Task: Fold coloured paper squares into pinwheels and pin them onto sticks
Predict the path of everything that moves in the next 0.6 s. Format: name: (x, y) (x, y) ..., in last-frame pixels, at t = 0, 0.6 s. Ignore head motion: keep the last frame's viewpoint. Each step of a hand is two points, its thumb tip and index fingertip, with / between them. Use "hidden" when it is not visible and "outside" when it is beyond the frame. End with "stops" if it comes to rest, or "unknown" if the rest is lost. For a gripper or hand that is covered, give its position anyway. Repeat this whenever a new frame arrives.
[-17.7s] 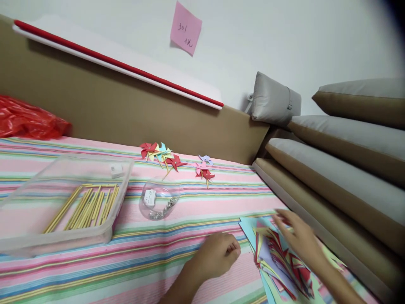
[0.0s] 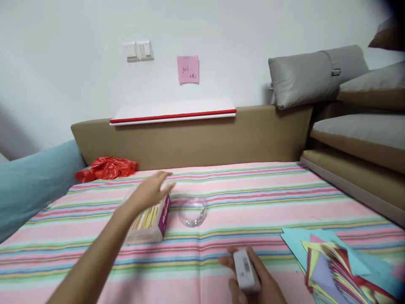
left hand: (174, 187)/(174, 178) (244, 286)/(231, 240)

